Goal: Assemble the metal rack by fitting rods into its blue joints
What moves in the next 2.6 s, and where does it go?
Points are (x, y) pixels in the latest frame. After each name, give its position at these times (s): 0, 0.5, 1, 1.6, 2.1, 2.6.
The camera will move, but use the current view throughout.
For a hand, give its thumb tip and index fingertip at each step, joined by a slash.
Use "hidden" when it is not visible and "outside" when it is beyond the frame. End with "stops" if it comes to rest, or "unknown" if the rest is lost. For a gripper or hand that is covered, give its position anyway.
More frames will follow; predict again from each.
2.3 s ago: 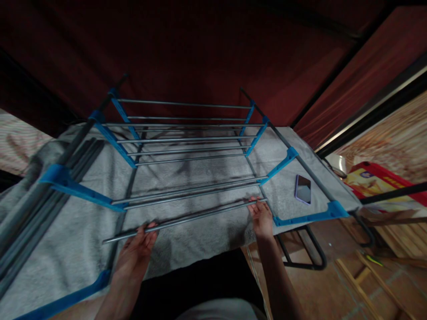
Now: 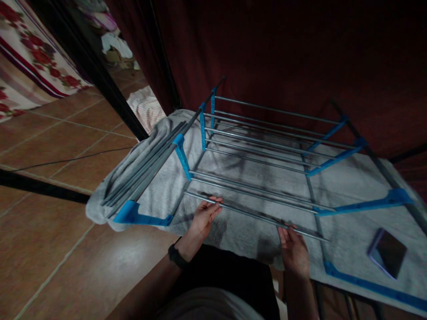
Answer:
thin silver metal rod: (251, 214) (243, 208) (244, 209) (248, 201) (255, 175) (280, 210)
left hand: (220, 204)/(215, 200) (244, 208)/(238, 205) (262, 216)/(255, 213) (285, 220)/(282, 216) (281, 202)/(280, 173) (263, 214)/(271, 209)
right hand: (288, 230)/(289, 229) (289, 227)/(292, 226) (288, 224)/(290, 225) (293, 223)/(287, 221) (292, 231)/(286, 228) (306, 231)/(301, 229)

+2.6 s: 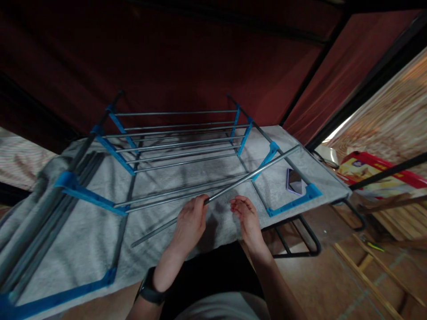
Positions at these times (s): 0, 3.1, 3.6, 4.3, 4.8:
thin silver metal rod: (216, 196) (209, 209) (206, 209) (201, 211) (201, 211)
left hand: (204, 207)/(209, 199) (139, 236)/(143, 231) (139, 231)/(132, 229) (136, 227)/(130, 231) (138, 226)/(132, 235)

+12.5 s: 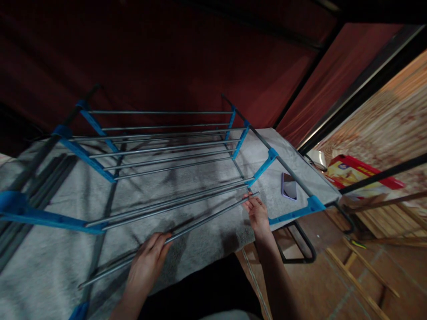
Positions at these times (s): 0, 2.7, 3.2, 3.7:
left hand: (171, 243)/(172, 239) (132, 243)/(126, 246) (149, 239)/(142, 239) (150, 241)/(143, 241)

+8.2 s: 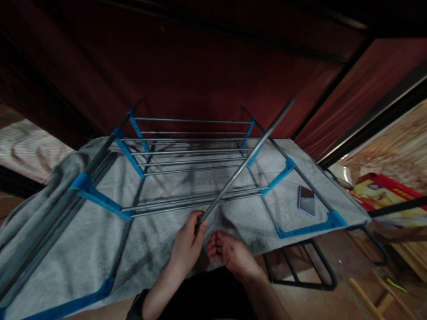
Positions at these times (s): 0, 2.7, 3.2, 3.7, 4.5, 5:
thin silver metal rod: (219, 197) (214, 229) (214, 228) (211, 227) (203, 225) (203, 226)
left hand: (204, 221)/(205, 217) (164, 248)/(173, 236) (164, 249)/(173, 236) (163, 244)/(167, 237) (151, 242)/(150, 241) (145, 246)/(142, 243)

